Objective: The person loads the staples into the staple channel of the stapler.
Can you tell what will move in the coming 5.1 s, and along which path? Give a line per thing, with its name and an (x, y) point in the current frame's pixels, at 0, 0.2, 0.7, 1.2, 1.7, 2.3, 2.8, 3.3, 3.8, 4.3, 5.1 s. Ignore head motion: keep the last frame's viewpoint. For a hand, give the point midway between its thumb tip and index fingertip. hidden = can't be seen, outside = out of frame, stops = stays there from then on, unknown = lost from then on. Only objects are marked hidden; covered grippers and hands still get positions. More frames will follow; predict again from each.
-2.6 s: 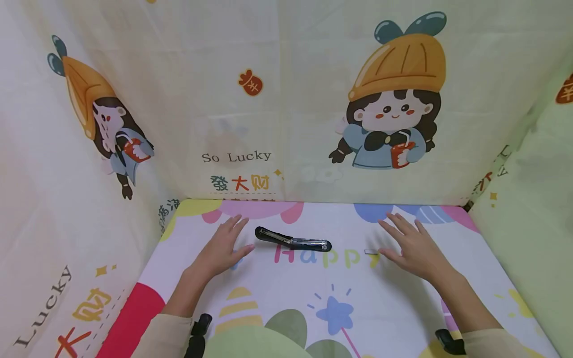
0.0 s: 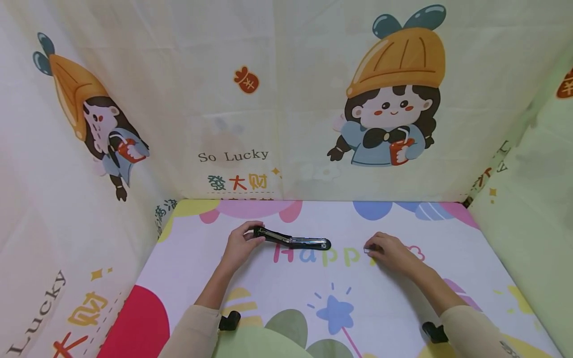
small strip of silver staples: (370, 251) (370, 250) (368, 247) (359, 243) (342, 239) (319, 235) (305, 239) (302, 239) stops
right hand: (368, 254) (369, 254) (367, 251) (360, 247) (341, 242) (317, 239) (303, 241) stops

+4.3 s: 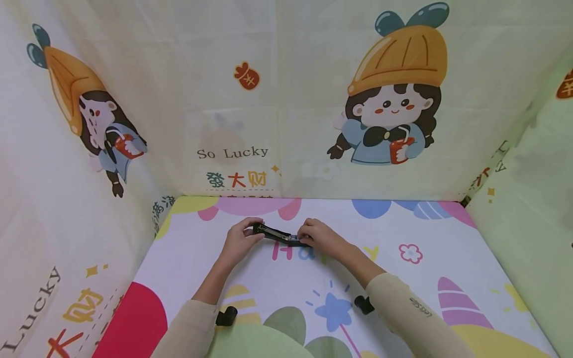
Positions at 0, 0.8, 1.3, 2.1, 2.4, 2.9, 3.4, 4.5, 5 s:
left hand: (262, 230) (262, 230) (262, 231) (262, 230) (262, 230) (262, 230) (262, 230) (275, 227) (285, 228)
right hand: (299, 243) (300, 242) (302, 244) (315, 244) (315, 245) (317, 242) (324, 244) stops

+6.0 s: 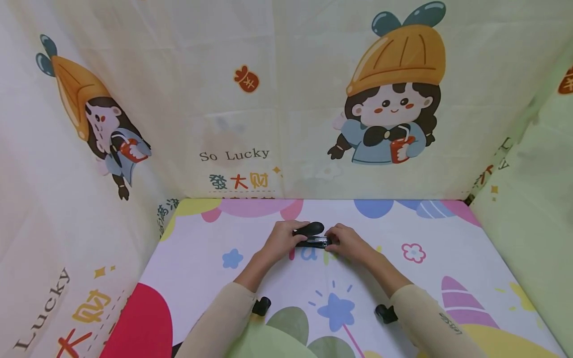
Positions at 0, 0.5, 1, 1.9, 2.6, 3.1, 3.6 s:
left hand: (309, 232) (314, 236) (316, 237) (317, 240) (317, 241) (317, 240) (315, 236)

